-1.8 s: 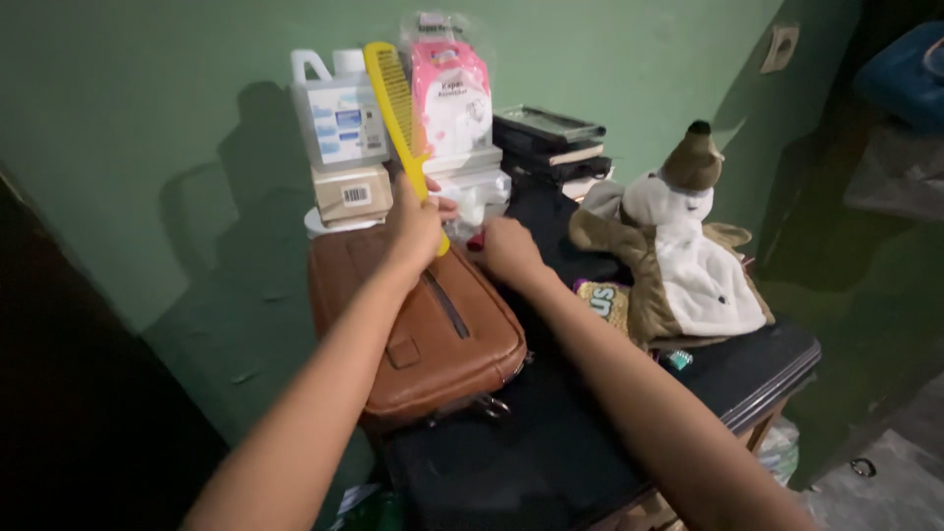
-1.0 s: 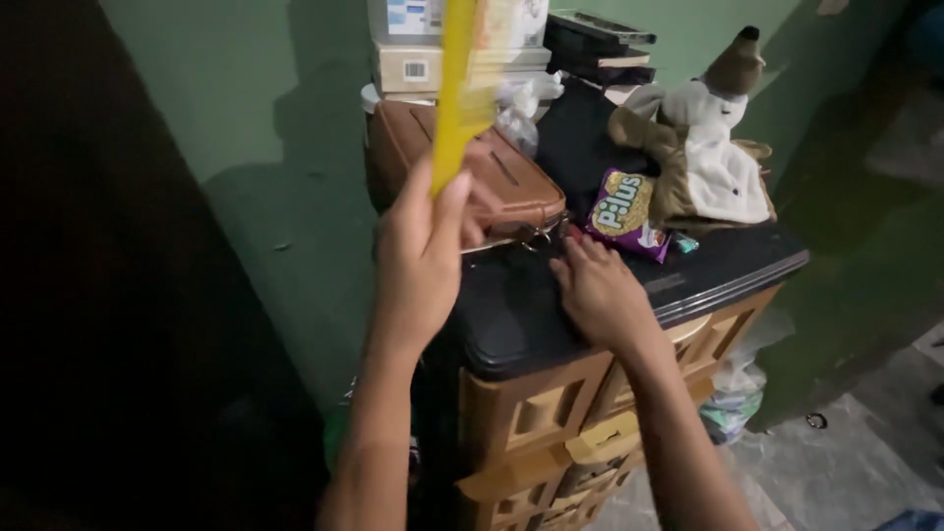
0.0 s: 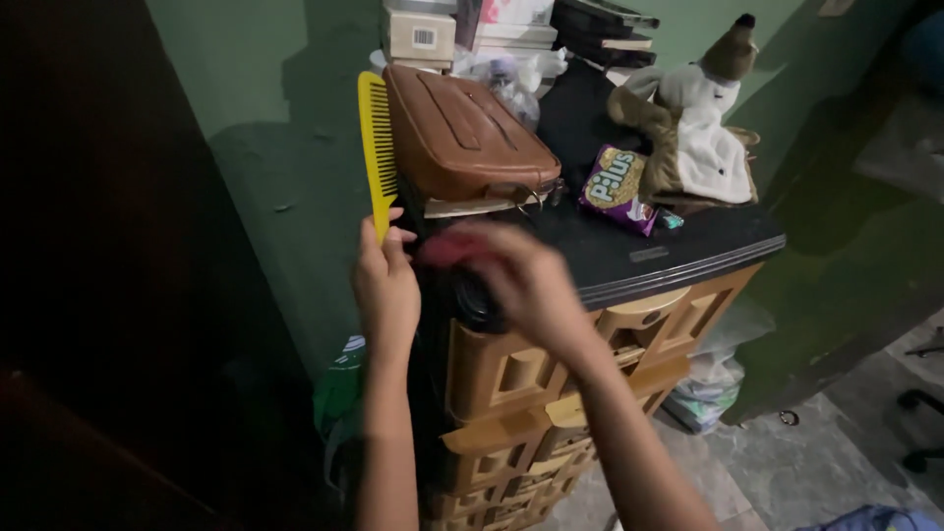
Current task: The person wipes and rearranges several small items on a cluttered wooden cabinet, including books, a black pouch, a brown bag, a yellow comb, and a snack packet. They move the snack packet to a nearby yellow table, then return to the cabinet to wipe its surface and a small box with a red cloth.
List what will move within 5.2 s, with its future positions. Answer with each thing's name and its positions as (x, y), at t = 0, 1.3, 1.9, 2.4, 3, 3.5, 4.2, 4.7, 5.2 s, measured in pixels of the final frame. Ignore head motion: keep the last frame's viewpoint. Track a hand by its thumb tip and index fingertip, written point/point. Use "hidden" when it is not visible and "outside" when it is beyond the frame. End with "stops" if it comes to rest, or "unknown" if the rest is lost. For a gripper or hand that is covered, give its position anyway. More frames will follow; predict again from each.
yellow comb: (378, 148) (621, 129) (543, 111) (514, 126) (529, 142) (546, 161) stops
red cloth: (450, 248) (769, 230) (599, 176) (669, 136) hidden hidden hidden hidden outside
brown and white plush puppet: (696, 130) (696, 130) (696, 130) (659, 153) (654, 94) (454, 40) (450, 86) (450, 86) hidden
purple Pilus snack packet: (619, 187) (619, 187) (619, 187) (619, 187) (619, 187) (619, 187) (581, 190) (693, 145) (897, 340)
left hand: (392, 228)/(396, 209) (585, 222)/(594, 209) (574, 162)/(528, 119) (539, 154)/(513, 138) (548, 108)/(519, 92) (421, 6)/outside (583, 91)/(571, 41) (693, 189)/(653, 120) (857, 381)/(841, 360)
right hand: (475, 264)/(460, 230) (794, 220)/(784, 206) (593, 124)/(594, 113) (654, 83)/(702, 72) (645, 97)/(710, 15) (426, 18)/outside (597, 178)/(607, 165) (748, 148)/(754, 117) outside

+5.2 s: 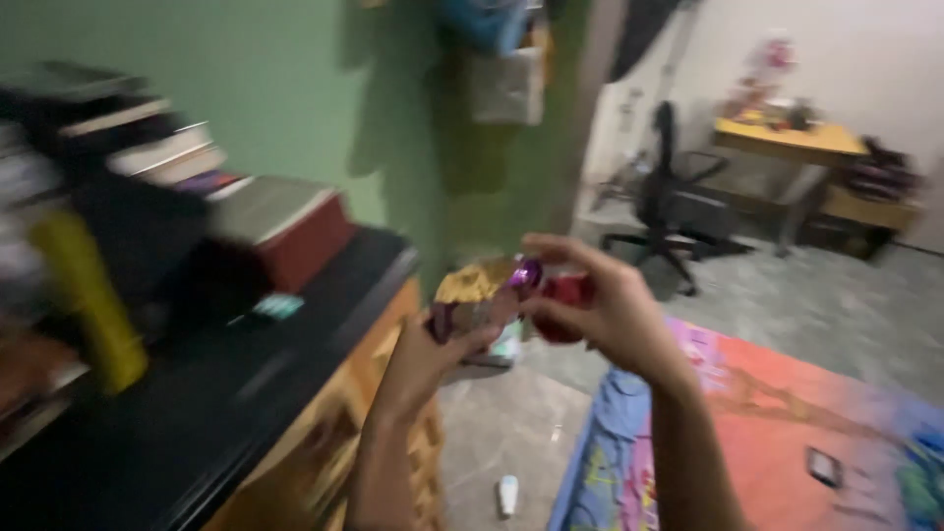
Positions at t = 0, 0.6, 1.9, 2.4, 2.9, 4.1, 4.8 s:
red cloth: (563, 305) (860, 271) (912, 163) outside (930, 136) (848, 158) (813, 166)
purple Pilus snack packet: (484, 295) (848, 220) (894, 123) (941, 94) (925, 99) (856, 121) (831, 130)
gray zip pouch: hidden hidden (813, 119) (813, 119) (813, 119) (778, 154) (784, 140)
left hand: (493, 334)/(491, 317) (779, 248)/(771, 235) (868, 136)/(873, 136) (906, 113)/(907, 112) (900, 117)/(899, 116) (782, 169)/(756, 162) (772, 145)/(767, 142)
right hand: (530, 303)/(532, 247) (847, 241)/(844, 242) (908, 145)/(908, 145) (943, 115)/(938, 117) (922, 125)/(925, 125) (847, 149)/(848, 152) (815, 158)/(818, 161)

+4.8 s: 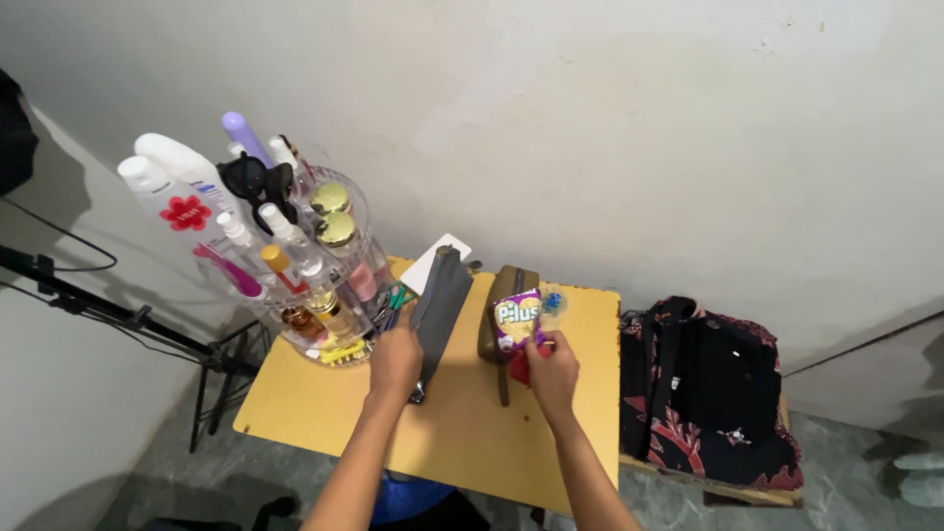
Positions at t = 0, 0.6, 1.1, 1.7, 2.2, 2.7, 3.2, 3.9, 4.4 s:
red cloth: (524, 363) (489, 359) (464, 357) hidden hidden hidden hidden (438, 360) hidden
purple Pilus snack packet: (518, 320) (470, 302) (459, 300) (462, 300) (462, 300) (462, 300) (462, 300) hidden hidden
gray zip pouch: (438, 313) (398, 375) (384, 382) (379, 393) (377, 397) (377, 380) (377, 381) (319, 414) outside
orange comb: (426, 341) (426, 341) (426, 341) (437, 339) (439, 376) (447, 371) (442, 394) (329, 400) outside
left hand: (412, 328)/(412, 304) (373, 402)/(369, 376) (357, 412)/(353, 388) (359, 421)/(356, 396) (355, 420)/(352, 397) (360, 401)/(356, 380) (361, 400)/(356, 378) (295, 390)/(309, 363) outside
right hand: (529, 339)/(540, 339) (469, 316)/(487, 313) (457, 327)/(478, 320) (445, 362)/(448, 342) (441, 378)/(454, 360) (464, 390)/(485, 361) (471, 412)/(487, 381) (405, 339)/(414, 311) outside/(267, 483)

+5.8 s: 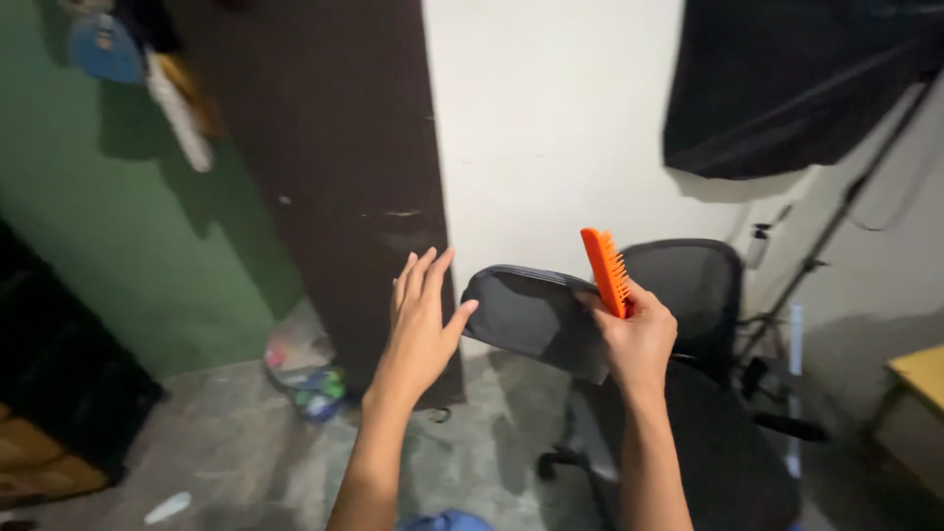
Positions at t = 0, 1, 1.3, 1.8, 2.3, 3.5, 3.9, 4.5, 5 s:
gray zip pouch: (534, 320) (113, 322) (54, 328) outside outside outside outside outside outside
orange comb: (606, 274) (241, 258) (203, 266) (25, 199) outside outside outside hidden hidden
left hand: (472, 303)/(448, 250) (125, 309)/(93, 237) (53, 327)/(52, 250) outside outside outside outside outside outside
right hand: (584, 294)/(605, 278) (210, 285)/(240, 269) (169, 291)/(191, 281) outside/(13, 219) outside outside outside outside outside

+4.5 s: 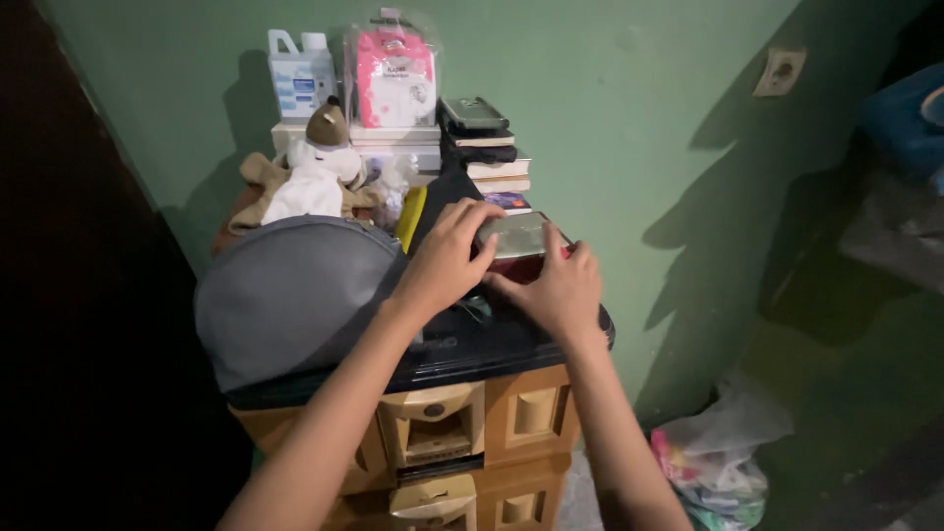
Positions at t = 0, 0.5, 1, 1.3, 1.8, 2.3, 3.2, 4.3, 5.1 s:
red cloth: (566, 252) (574, 255) (566, 243) (534, 224) (545, 207) (555, 236) hidden (505, 210) (515, 268)
red-brown box with silver lid: (519, 246) (528, 247) (517, 232) (494, 213) (500, 191) (524, 193) (449, 123) (381, 165) (411, 199)
black pouch: (447, 196) (472, 208) (437, 185) (432, 169) (445, 175) (444, 196) (438, 188) (445, 212) (471, 205)
left hand: (495, 238)/(499, 215) (470, 210)/(466, 193) (469, 199)/(442, 185) (457, 183)/(436, 175) (505, 209)/(460, 186) (498, 216)/(465, 190) (484, 227)/(442, 185) (456, 223)/(403, 183) (477, 229)/(430, 186)
right hand: (488, 276)/(549, 217) (491, 283)/(555, 234) (479, 275)/(545, 220) (451, 263)/(516, 199) (486, 216)/(526, 178) (502, 229)/(570, 195) (449, 137)/(503, 92) (515, 191)/(496, 177) (507, 291)/(498, 269)

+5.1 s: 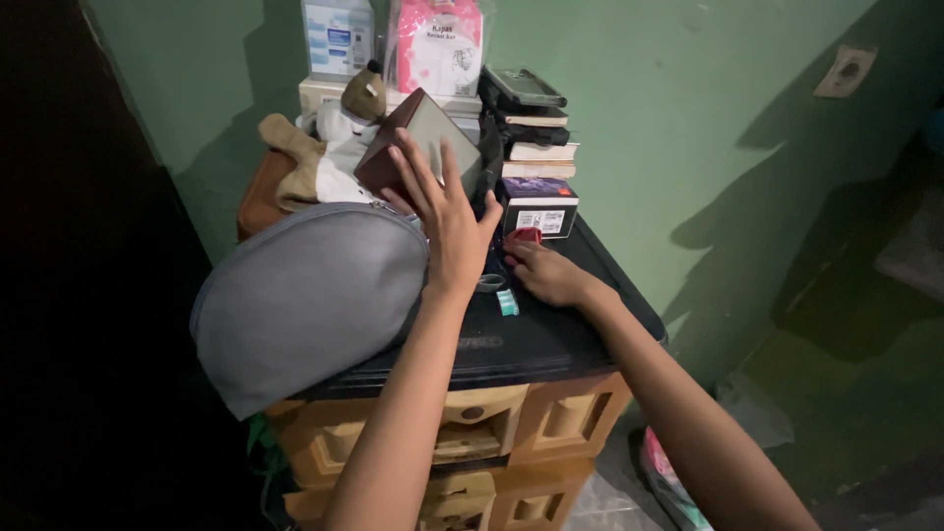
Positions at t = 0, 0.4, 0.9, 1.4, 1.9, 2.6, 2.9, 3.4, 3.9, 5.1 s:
red cloth: (524, 240) (524, 258) (508, 251) (624, 216) (609, 211) (603, 232) (599, 243) (534, 263) (553, 280) (530, 284)
left hand: (492, 195)/(442, 138) (489, 194)/(448, 154) (489, 192)/(449, 152) (491, 196)/(453, 156) (491, 195)/(457, 157) (491, 202)/(458, 164) (491, 193)/(458, 154) (492, 185)/(456, 157) (495, 189)/(463, 158) (493, 184)/(465, 159)
right hand: (514, 266)/(504, 241) (536, 287)/(511, 272) (514, 277)/(501, 271) (596, 240)/(598, 236) (615, 213)/(602, 198) (541, 205)/(534, 203) (607, 272)/(590, 256) (535, 308)/(520, 280) (591, 319)/(568, 281) (546, 312)/(522, 278)

